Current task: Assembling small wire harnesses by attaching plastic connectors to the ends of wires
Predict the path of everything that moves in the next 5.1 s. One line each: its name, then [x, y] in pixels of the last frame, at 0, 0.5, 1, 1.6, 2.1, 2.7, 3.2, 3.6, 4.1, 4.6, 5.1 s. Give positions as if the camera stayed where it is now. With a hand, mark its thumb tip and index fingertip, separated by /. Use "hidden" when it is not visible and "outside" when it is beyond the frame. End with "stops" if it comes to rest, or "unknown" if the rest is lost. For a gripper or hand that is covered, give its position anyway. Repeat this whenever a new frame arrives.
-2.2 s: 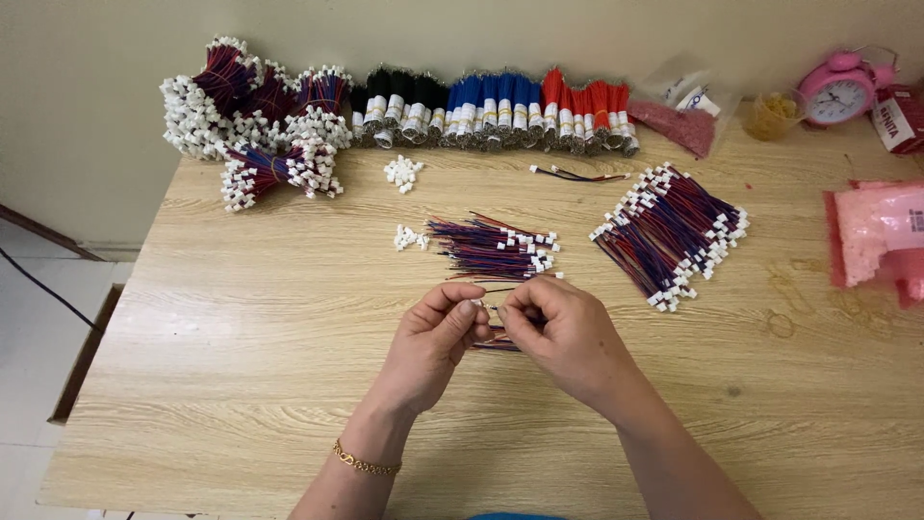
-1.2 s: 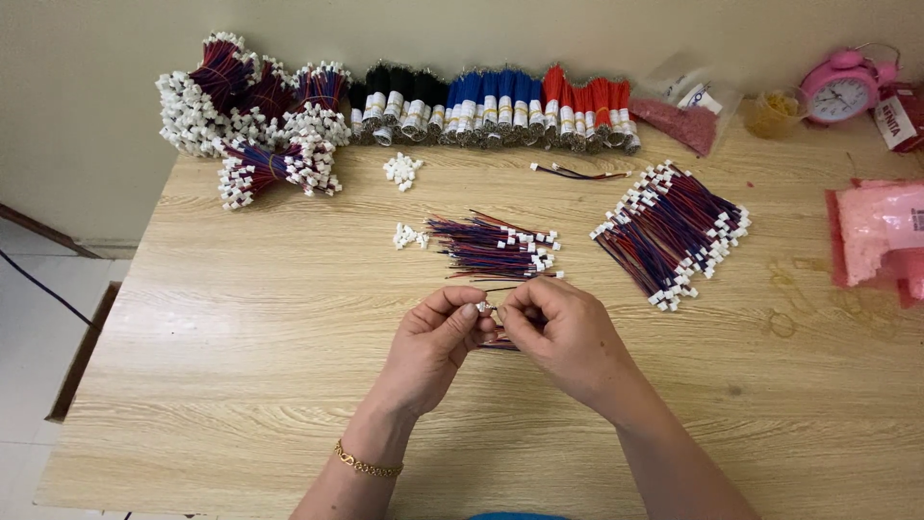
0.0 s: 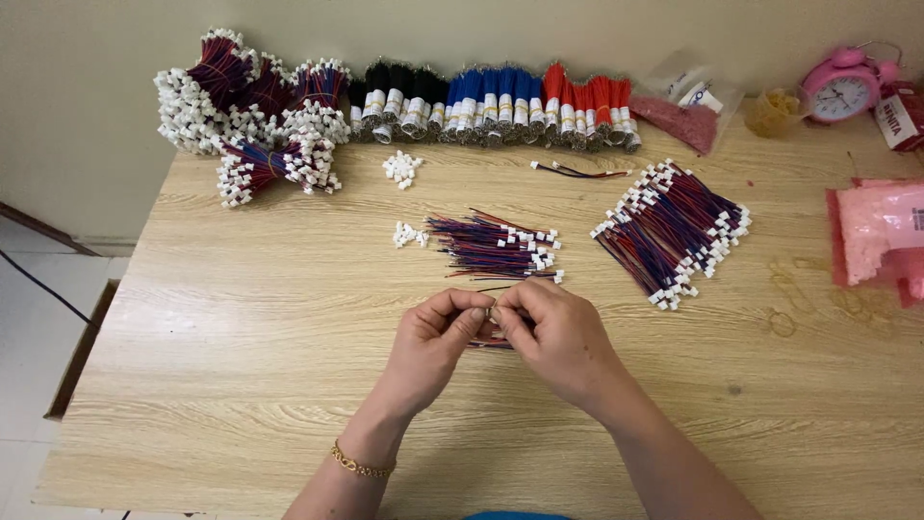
red, blue and black wire harness: hidden hidden hidden hidden hidden hidden [503, 234] [522, 260] [532, 268] [575, 273] [541, 289]
left hand: [485, 308]/[494, 300] [475, 300]/[484, 290] [478, 304]/[487, 294] [480, 304]/[491, 295] [460, 313]/[465, 307] [461, 314]/[461, 297] [460, 290]/[459, 274] [517, 258]/[518, 225] [504, 266]/[516, 264] [491, 241]/[509, 216] [525, 298]/[537, 282]
right hand: [499, 313]/[505, 319] [494, 314]/[496, 317] [505, 308]/[511, 320] [503, 302]/[510, 316] [514, 243]/[518, 240] [496, 251]/[501, 240] [512, 245]/[524, 244] [531, 262]/[532, 265] [533, 274]/[526, 269] [562, 277]/[556, 264] [545, 295]/[539, 260]

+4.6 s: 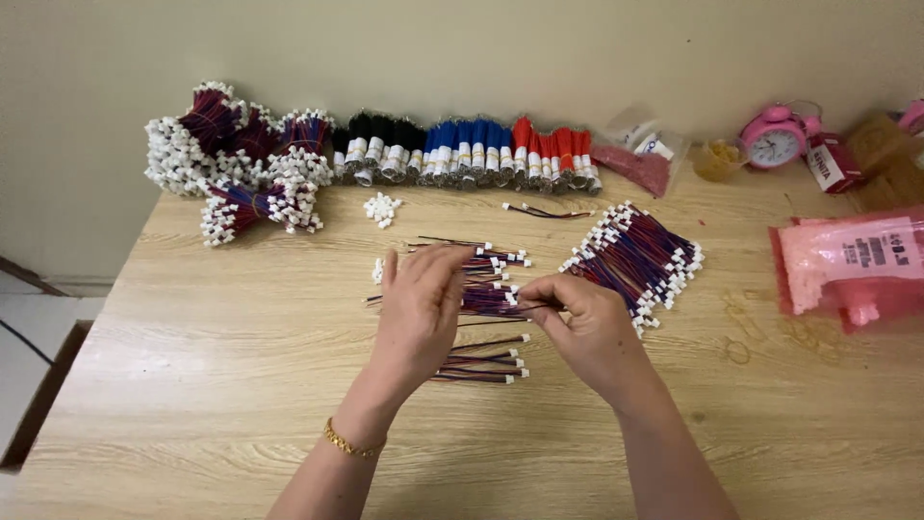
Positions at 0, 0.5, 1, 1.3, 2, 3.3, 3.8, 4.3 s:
red, blue and black wire harness: [537, 305] [506, 320] [494, 332] [493, 338] [500, 324] [476, 323] [478, 323] [494, 322]
left hand: [459, 277]/[476, 254] [492, 329]/[503, 314] [477, 330]/[489, 320] [487, 333]/[505, 327] [470, 326]/[482, 329] [460, 330]/[466, 322] [462, 325]/[469, 327] [406, 300]/[412, 298]
right hand: [526, 309]/[519, 297] [510, 326]/[503, 293] [519, 321]/[512, 313] [505, 338]/[494, 328] [534, 321]/[531, 308] [491, 331]/[490, 335] [488, 321]/[486, 318] [489, 322]/[489, 325]

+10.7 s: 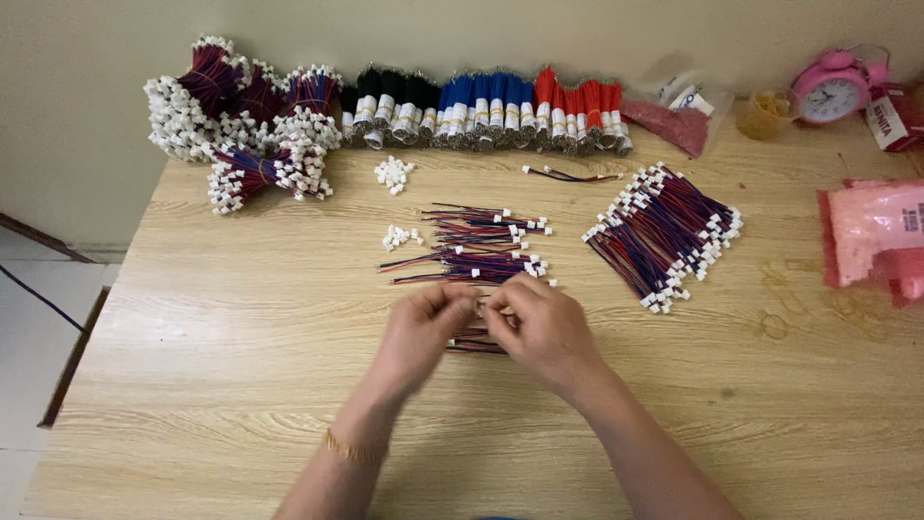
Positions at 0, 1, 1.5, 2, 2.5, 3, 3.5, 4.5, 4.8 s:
red, blue and black wire harness: [422, 259] [490, 301] [496, 301] [491, 295] [498, 289] [483, 297] [483, 295] [514, 282] [517, 273]
left hand: [472, 302]/[477, 294] [478, 312]/[482, 314] [495, 306]/[505, 298] [499, 303]/[506, 306] [469, 299]/[473, 305] [472, 295]/[488, 303] [467, 291]/[480, 291] [422, 245]/[417, 234] [425, 240]/[422, 240]
right hand: [488, 311]/[495, 315] [503, 284]/[495, 286] [513, 291]/[503, 283] [503, 291]/[496, 283] [536, 274]/[537, 248] [497, 302]/[493, 307] [499, 297]/[493, 302] [508, 282]/[507, 285] [512, 272]/[510, 277]

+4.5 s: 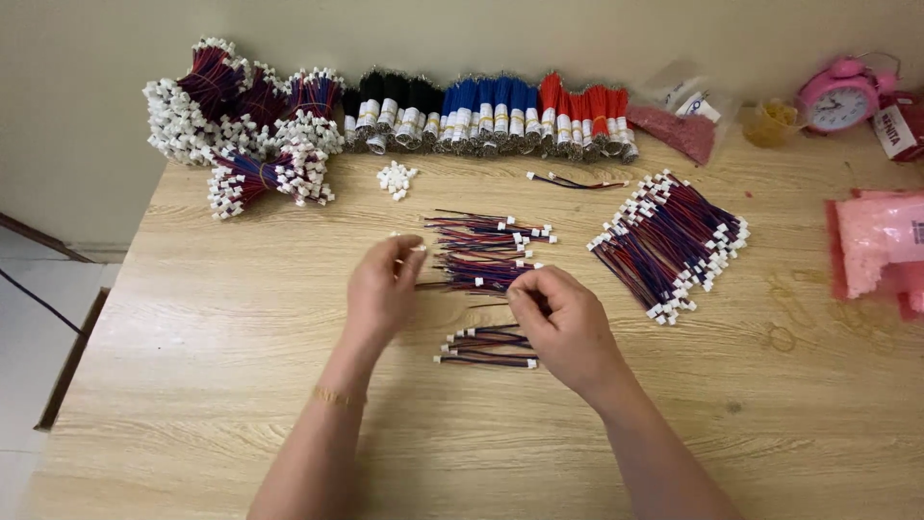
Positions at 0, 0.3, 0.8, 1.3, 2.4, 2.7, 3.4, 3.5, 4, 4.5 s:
red, blue and black wire harness: [520, 296] [522, 288] [511, 295] [502, 311] [500, 304] stops
left hand: [425, 254]/[419, 242] [427, 247]/[424, 247] [449, 260]/[450, 248] [472, 298]/[481, 289] [481, 303]/[487, 300] [485, 305]/[492, 303] [485, 308]/[491, 310] [482, 304]/[487, 307] [472, 298]/[478, 296] [460, 293]/[471, 292]
right hand: [513, 295]/[512, 298] [517, 284]/[515, 289] [507, 295]/[504, 302] [501, 312]/[500, 316] [508, 304]/[503, 313] [510, 304]/[506, 312] [498, 317]/[498, 320] stops

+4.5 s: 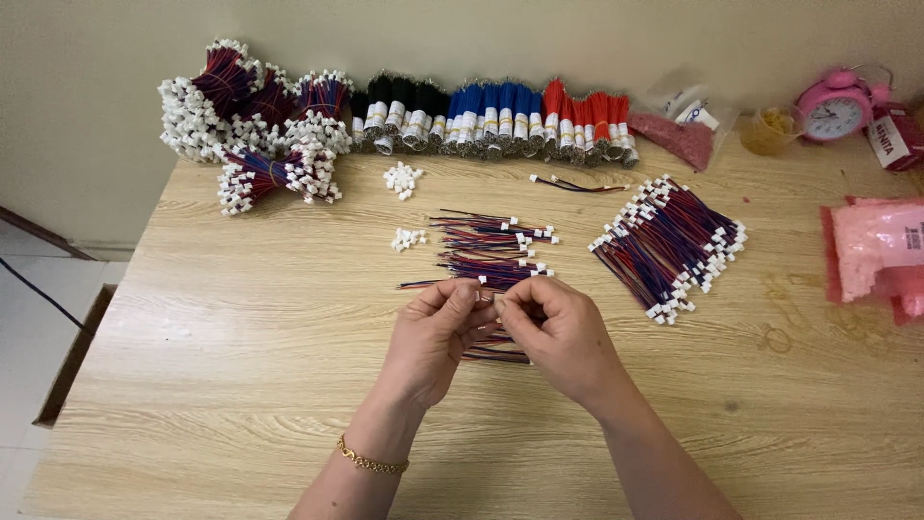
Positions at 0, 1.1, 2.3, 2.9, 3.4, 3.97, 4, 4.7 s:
red, blue and black wire harness: [497, 299] [499, 299] [497, 298] [496, 291] [496, 293] [508, 314] [508, 315] [502, 324]
left hand: [465, 287]/[475, 286] [476, 292]/[484, 287] [469, 287]/[480, 288] [473, 284]/[482, 286] [477, 290]/[482, 290] [461, 313]/[462, 308] [462, 314]/[463, 308] [446, 291]/[442, 290]
right hand: [501, 304]/[504, 312] [502, 304]/[509, 315] [500, 299]/[506, 310] [501, 288]/[506, 304] [491, 300]/[498, 303] [550, 276]/[551, 270] [550, 275]/[551, 269] [525, 291]/[522, 275]

